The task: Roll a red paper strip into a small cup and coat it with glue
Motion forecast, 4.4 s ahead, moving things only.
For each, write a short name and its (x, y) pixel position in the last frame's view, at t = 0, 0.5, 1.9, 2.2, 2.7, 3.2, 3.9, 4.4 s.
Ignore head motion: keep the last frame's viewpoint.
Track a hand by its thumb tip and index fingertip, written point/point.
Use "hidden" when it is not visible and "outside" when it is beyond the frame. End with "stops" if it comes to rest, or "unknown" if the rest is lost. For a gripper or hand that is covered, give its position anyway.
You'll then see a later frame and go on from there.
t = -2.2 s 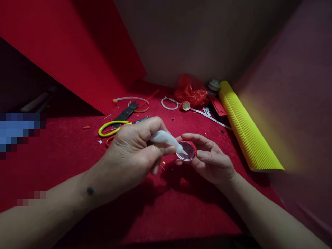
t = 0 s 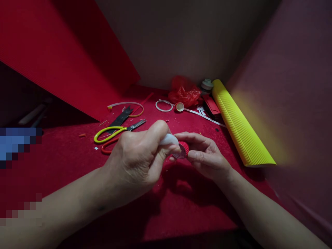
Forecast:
white glue squeeze bottle: (168, 140) (167, 142) (166, 140) (165, 140) (161, 137) (161, 136) (164, 139) (165, 136)
left hand: (172, 145)/(170, 150) (171, 147)/(171, 152) (172, 144)/(171, 149) (171, 145)/(168, 151) (170, 141)/(166, 144) (171, 142)/(167, 143) (172, 145)/(167, 145) (169, 143)/(171, 143)

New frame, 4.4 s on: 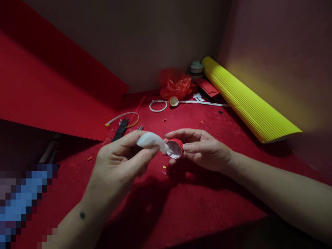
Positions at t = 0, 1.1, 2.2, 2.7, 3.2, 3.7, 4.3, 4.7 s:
white glue squeeze bottle: (152, 142) (155, 142) (151, 149) (154, 148) (155, 144) (152, 145) (155, 153) (160, 150)
small red coiled paper cup: (174, 149) (173, 153) (173, 156) (173, 155) (175, 151) stops
left hand: (158, 147)/(160, 147) (163, 147)/(162, 135) (156, 149)/(158, 149) (158, 149)/(161, 148) (157, 149)/(158, 144) (151, 146)/(142, 148) (130, 155)/(140, 161) (137, 155)/(145, 163)
right hand: (184, 149)/(168, 136) (183, 152)/(166, 141) (182, 156)/(165, 143) (183, 155)/(165, 144) (184, 152)/(167, 140) (185, 151)/(169, 140) stops

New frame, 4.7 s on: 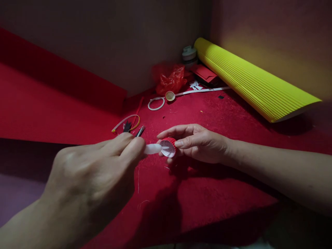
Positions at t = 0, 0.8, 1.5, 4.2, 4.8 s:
white glue squeeze bottle: (149, 149) (151, 151) (150, 149) (158, 154) (157, 154)
left hand: (126, 157)/(136, 163) (137, 153)/(143, 159) (137, 152)/(142, 153) (137, 156)/(145, 162) (131, 159)/(136, 166)

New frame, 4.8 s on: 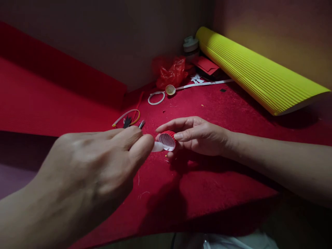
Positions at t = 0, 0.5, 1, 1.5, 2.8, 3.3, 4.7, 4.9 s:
white glue squeeze bottle: (156, 147) (157, 142) (145, 142) (146, 140) (142, 143) (146, 119) (149, 115) (149, 115)
small red coiled paper cup: (167, 141) (170, 142) (169, 142) (170, 139) (170, 138) (172, 132) (170, 135) (170, 135)
left hand: (130, 151)/(135, 159) (141, 141)/(142, 152) (135, 141)/(135, 147) (144, 145)/(146, 145) (152, 145)/(153, 146) (155, 127)/(157, 129) (156, 116)/(157, 114) (158, 115)/(158, 115)
right hand: (177, 139)/(159, 131) (179, 139)/(160, 132) (179, 137)/(160, 129) (179, 135)/(161, 128) (179, 134)/(160, 130) (182, 128)/(164, 123) (179, 130)/(164, 126) (179, 130)/(163, 126)

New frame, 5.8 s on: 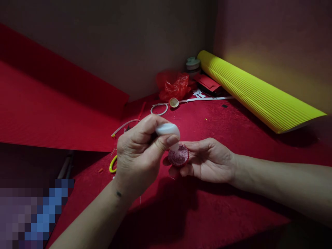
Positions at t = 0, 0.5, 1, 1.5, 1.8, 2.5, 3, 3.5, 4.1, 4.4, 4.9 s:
white glue squeeze bottle: (169, 132) (170, 134) (174, 136) (174, 136) (169, 133) (176, 137) (176, 137) (176, 137) (173, 134) (164, 130) (163, 128)
left hand: (178, 134)/(178, 137) (179, 138)/(179, 139) (181, 140)/(183, 141) (180, 141)/(184, 141) (177, 139)/(179, 141) (183, 143)/(184, 143) (184, 144)/(185, 144) (183, 142)/(185, 143) (183, 138)/(180, 142) (178, 136)/(174, 133) (174, 138)/(175, 132)
right hand: (184, 147)/(170, 147) (182, 147)/(171, 150) (182, 147)/(170, 149) (183, 149)/(170, 150) (183, 149)/(171, 150) (184, 149)/(173, 153) (186, 150)/(173, 152) (186, 151)/(172, 152) (184, 150)/(170, 153) (185, 149)/(170, 149) (185, 147)/(171, 149)

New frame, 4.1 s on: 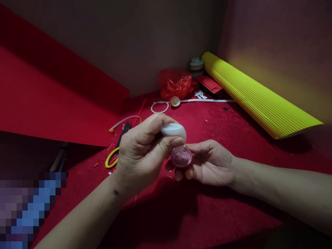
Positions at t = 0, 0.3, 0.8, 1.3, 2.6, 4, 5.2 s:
white glue squeeze bottle: (175, 132) (167, 127) (165, 125) (165, 130) (168, 134) (174, 136) (172, 135)
small red coiled paper cup: (181, 157) (181, 155) (181, 153) (179, 151) (178, 150) stops
left hand: (185, 136)/(181, 140) (180, 134)/(177, 131) (176, 136)/(177, 130) (175, 135)/(174, 139) (177, 139)/(178, 141) (180, 139)/(181, 144) (178, 138)/(180, 142)
right hand: (184, 149)/(170, 151) (184, 148)/(170, 148) (185, 146)/(171, 147) (186, 147)/(172, 144) (184, 145)/(174, 143) (185, 145)/(175, 140) (185, 143)/(176, 140)

